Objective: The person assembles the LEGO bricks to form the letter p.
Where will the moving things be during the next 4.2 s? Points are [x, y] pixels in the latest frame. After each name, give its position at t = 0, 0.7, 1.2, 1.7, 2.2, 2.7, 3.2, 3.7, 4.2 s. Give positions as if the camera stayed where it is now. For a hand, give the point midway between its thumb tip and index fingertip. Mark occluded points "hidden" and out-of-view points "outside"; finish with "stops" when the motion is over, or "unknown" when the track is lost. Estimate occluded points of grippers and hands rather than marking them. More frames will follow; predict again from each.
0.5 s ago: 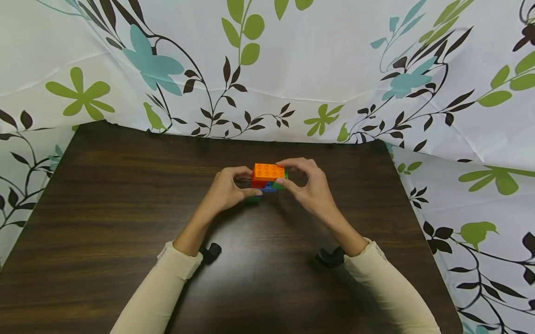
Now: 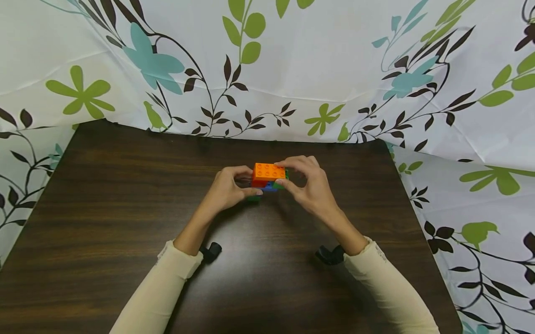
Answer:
multicolored LEGO letter P assembly: [267, 180] [268, 180] [267, 180] [267, 180] [267, 180] [265, 180] [259, 178] stops
left hand: [257, 187] [257, 186] [257, 186] [256, 186] [254, 187] [253, 184] [249, 177] stops

